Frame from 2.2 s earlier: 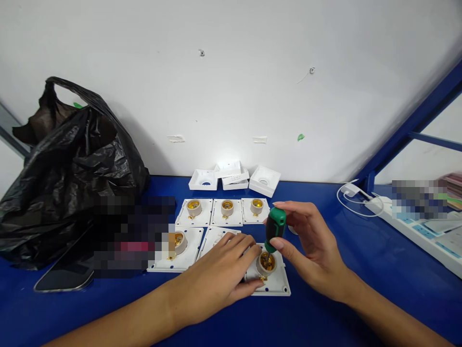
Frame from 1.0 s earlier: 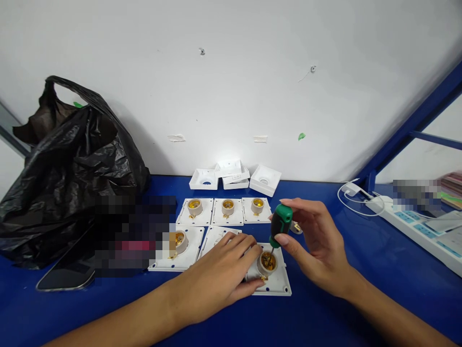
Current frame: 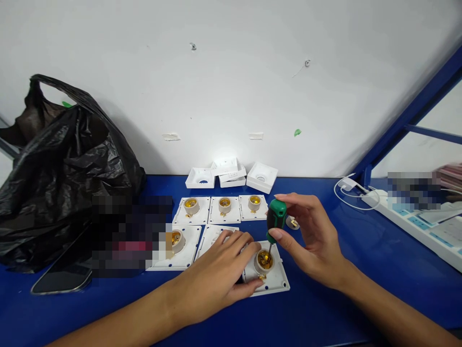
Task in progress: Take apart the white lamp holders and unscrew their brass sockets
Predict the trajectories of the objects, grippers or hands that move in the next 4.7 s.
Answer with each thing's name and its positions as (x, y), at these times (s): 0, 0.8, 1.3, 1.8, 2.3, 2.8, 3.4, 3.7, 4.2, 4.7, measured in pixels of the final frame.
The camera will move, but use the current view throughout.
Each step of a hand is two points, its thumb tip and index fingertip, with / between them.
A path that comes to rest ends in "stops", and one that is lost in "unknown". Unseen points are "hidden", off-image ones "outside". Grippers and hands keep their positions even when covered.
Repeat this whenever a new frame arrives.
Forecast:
green and black screwdriver: (275, 224) (271, 225) (265, 233) (278, 236) (272, 233) (276, 224) (272, 230) (274, 229) (274, 228) (271, 226)
right hand: (271, 232)/(277, 200) (269, 238)/(273, 202) (271, 244)/(261, 211) (276, 249)/(272, 218) (277, 245)/(260, 215) (274, 233)/(272, 199) (273, 244)/(268, 207) (275, 241)/(274, 205) (276, 240)/(273, 209) (277, 238)/(266, 208)

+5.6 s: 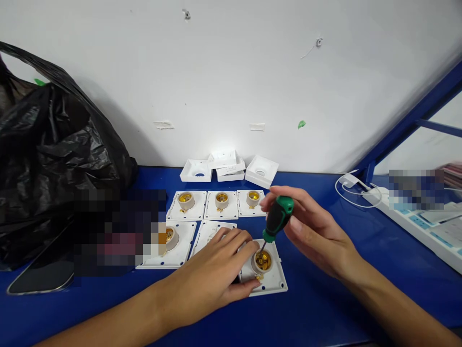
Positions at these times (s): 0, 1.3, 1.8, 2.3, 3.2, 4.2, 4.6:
green and black screwdriver: (276, 220) (281, 231) (285, 227) (283, 227) (290, 229) (286, 227) (278, 229)
right hand: (282, 227)/(271, 196) (266, 250)/(275, 215) (279, 238)/(274, 204) (273, 235)/(279, 207) (272, 228)/(281, 208) (271, 225)/(279, 199) (283, 235)/(268, 200)

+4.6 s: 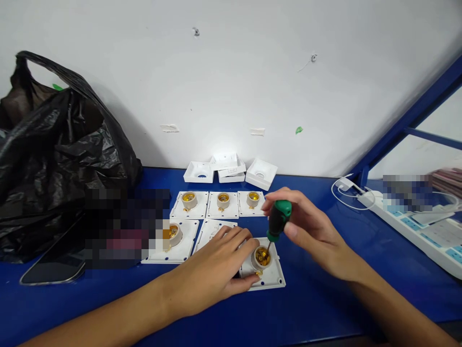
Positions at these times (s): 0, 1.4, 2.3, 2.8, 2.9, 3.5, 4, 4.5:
green and black screwdriver: (277, 222) (282, 218) (283, 220) (281, 220) (283, 219) (288, 211) (282, 219) (280, 222)
left hand: (258, 279)/(260, 256) (269, 274)/(269, 257) stops
right hand: (282, 228)/(268, 196) (288, 216)/(275, 199) (290, 219)/(276, 202) (288, 218)/(276, 201) (288, 216)/(276, 198) (294, 206)/(288, 188) (287, 218)/(278, 200) (284, 221)/(276, 202)

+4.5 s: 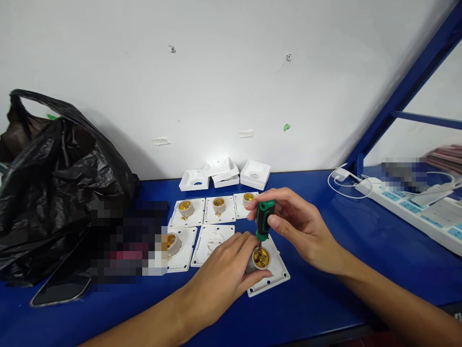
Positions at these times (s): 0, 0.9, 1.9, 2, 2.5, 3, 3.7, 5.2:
green and black screwdriver: (263, 222) (263, 223) (265, 218) (266, 218) (294, 168) (301, 168) (302, 168) (300, 172)
round brass socket: (261, 259) (262, 260) (260, 255) (260, 255) (277, 224) (286, 227) (296, 231) (296, 231)
left hand: (269, 275)/(262, 255) (269, 275)/(264, 253) (271, 271)/(266, 251) (271, 270)/(265, 250) (266, 231)/(279, 221) (303, 234)/(304, 233) (295, 248)/(299, 225) (300, 258)/(306, 245)
right hand: (269, 220)/(257, 203) (269, 224)/(253, 206) (275, 215)/(256, 196) (274, 211)/(258, 195) (301, 154)/(299, 145) (309, 156)/(304, 148) (308, 157)/(305, 147) (309, 160)/(306, 149)

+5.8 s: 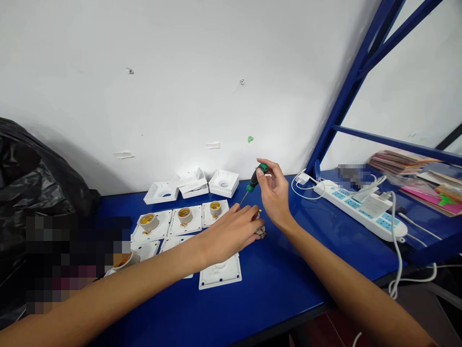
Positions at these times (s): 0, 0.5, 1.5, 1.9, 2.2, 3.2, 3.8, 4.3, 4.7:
green and black screwdriver: (254, 180) (254, 180) (245, 186) (232, 195) (230, 210) (223, 212) (219, 219) stops
white square base plate: (219, 267) (219, 267) (212, 254) (197, 230) (203, 208) (212, 215) stops
white lamp holder with brass socket: (216, 211) (216, 211) (216, 211) (216, 211) (216, 211) (224, 254) stops
left hand: (259, 234)/(261, 232) (260, 242)/(257, 233) (215, 273)/(221, 248) (204, 248)/(200, 224) (210, 218)/(204, 200) (220, 260)/(221, 243) stops
right hand: (258, 169)/(256, 161) (258, 170)/(255, 161) (249, 178)/(247, 167) (237, 189)/(231, 179) (231, 198)/(221, 191) (228, 209)/(215, 191) (223, 219)/(208, 199) (222, 216)/(208, 198) (218, 206)/(204, 197)

